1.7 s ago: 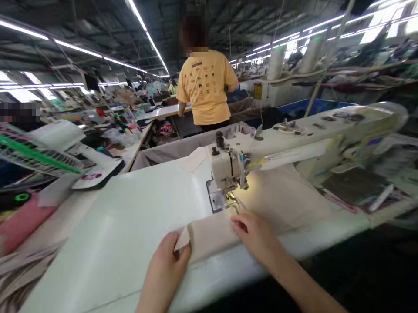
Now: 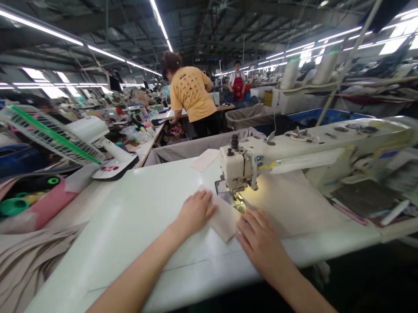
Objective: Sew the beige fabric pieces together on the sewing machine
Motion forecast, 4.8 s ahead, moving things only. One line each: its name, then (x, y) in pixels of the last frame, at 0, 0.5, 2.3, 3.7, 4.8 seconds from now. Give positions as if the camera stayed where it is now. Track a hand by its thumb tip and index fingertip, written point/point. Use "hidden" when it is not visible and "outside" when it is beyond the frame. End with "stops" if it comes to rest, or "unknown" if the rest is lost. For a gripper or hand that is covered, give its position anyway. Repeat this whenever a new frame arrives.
beige fabric piece: (221, 217) (223, 198) (220, 197) (218, 184) (208, 219)
left hand: (215, 205)/(213, 196) (226, 188)/(228, 182) (224, 188)/(227, 180) (229, 207)/(235, 200) (233, 213)/(235, 218)
right hand: (240, 231)/(237, 225) (238, 222)/(236, 215) unknown

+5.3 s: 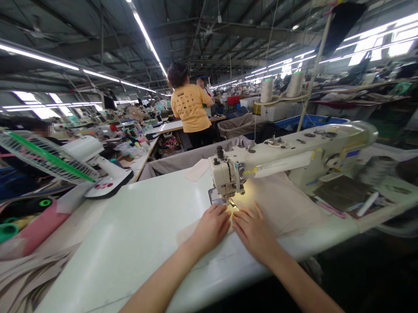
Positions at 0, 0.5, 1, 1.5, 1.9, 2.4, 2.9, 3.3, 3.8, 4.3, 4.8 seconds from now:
beige fabric piece: (206, 230) (206, 227) (205, 223) (203, 209) (202, 210) (211, 232) (210, 230) (205, 232) stops
left hand: (229, 221)/(231, 222) (228, 222)/(232, 220) (231, 229)/(235, 228) (225, 211)/(229, 208) (225, 211)/(229, 210) (202, 207)/(204, 207) (186, 221)/(189, 222) (228, 231)/(234, 218) (227, 230)/(231, 220) (223, 227)/(227, 209) (225, 226)/(230, 218)
right hand: (234, 223)/(231, 222) (234, 224)/(231, 222) (236, 224)/(232, 223) (232, 218)/(229, 218) (233, 223)/(228, 220) (243, 219)/(236, 213) (250, 236)/(235, 239) (245, 235)/(233, 233) (243, 233)/(234, 235) (234, 210)/(229, 203) (236, 233)/(230, 207)

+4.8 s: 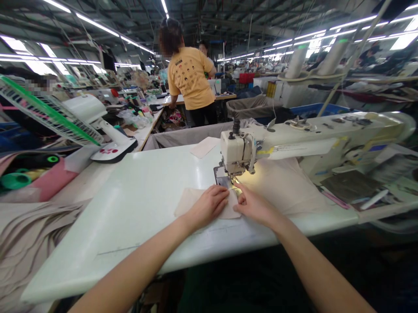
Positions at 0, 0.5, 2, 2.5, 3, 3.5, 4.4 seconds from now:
beige fabric piece: (207, 203) (211, 205) (209, 195) (208, 195) (208, 191) (206, 178) (205, 177)
left hand: (227, 201)/(232, 194) (215, 196)/(218, 184) (231, 199)/(235, 189) (230, 198)/(234, 189) (233, 206)/(238, 203) (229, 188)/(233, 188) (225, 187)/(229, 182)
right hand: (236, 208)/(233, 185) (237, 210)/(232, 183) (242, 205)/(232, 202) (241, 205)/(233, 202) (243, 206)/(234, 204) (237, 193)/(231, 193) (237, 199)/(231, 197)

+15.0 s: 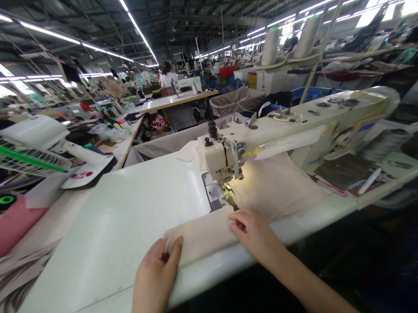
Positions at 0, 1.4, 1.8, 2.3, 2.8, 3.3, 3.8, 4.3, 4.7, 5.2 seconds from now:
left hand: (179, 240)/(168, 262) (176, 239)/(172, 254) (173, 240)/(169, 250) (173, 238)/(171, 247) (173, 236)/(168, 246) (174, 237)/(168, 247) (173, 237)/(168, 246) stops

